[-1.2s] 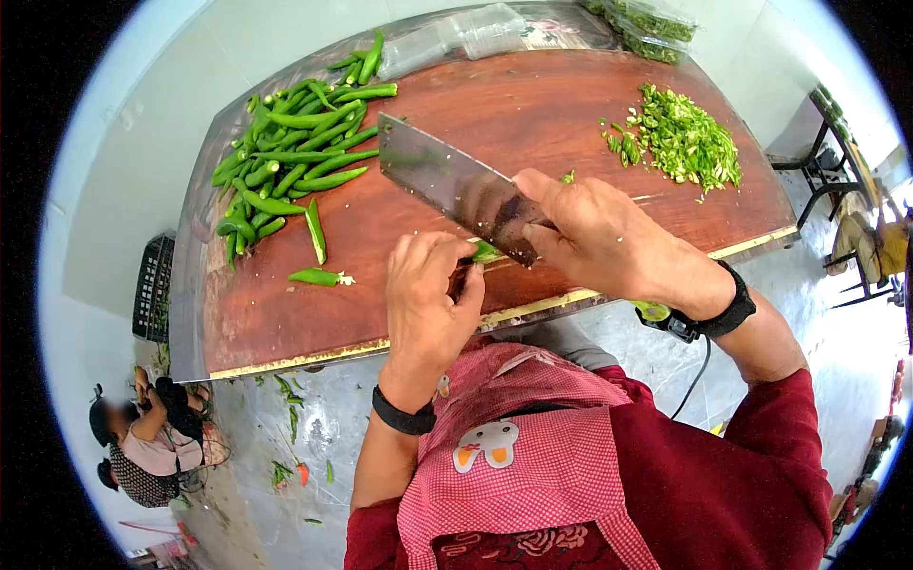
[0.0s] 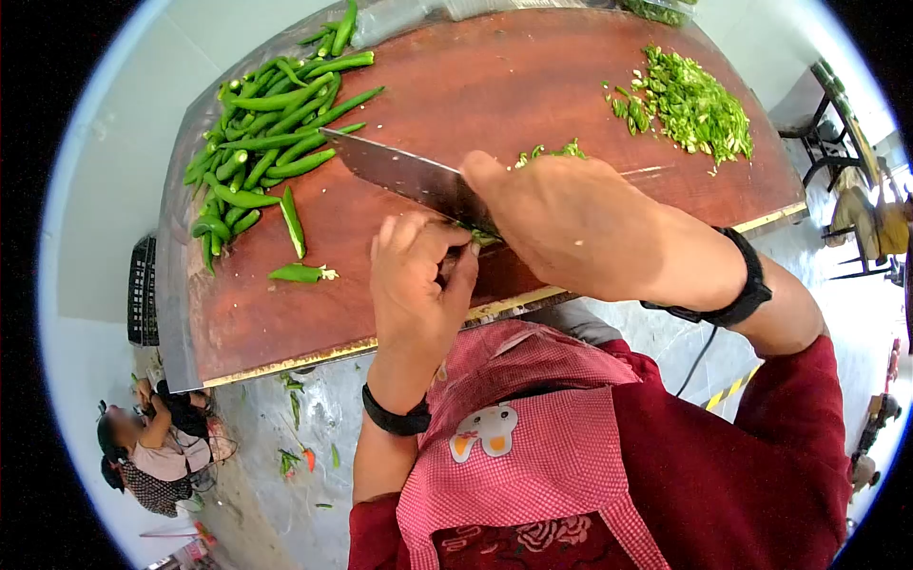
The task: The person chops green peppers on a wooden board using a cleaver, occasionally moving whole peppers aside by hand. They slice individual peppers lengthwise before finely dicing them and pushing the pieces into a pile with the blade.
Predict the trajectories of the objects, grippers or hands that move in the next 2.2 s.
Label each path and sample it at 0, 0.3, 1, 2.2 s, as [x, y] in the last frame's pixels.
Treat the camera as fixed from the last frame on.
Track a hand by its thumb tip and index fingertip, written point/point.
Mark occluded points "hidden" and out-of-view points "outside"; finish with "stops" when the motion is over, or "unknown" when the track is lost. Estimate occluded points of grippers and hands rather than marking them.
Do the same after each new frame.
steel cleaver: [421, 180] [448, 162] [427, 181] [416, 163]
green pepper piece: [482, 237] [480, 237] [481, 241] [461, 232]
left hand: [466, 248]/[461, 238] [469, 248]/[466, 241] [458, 252]/[462, 243] [420, 257]/[422, 248]
right hand: [510, 226]/[498, 183] [532, 188]/[528, 165] [515, 223]/[510, 192] [510, 199]/[508, 171]

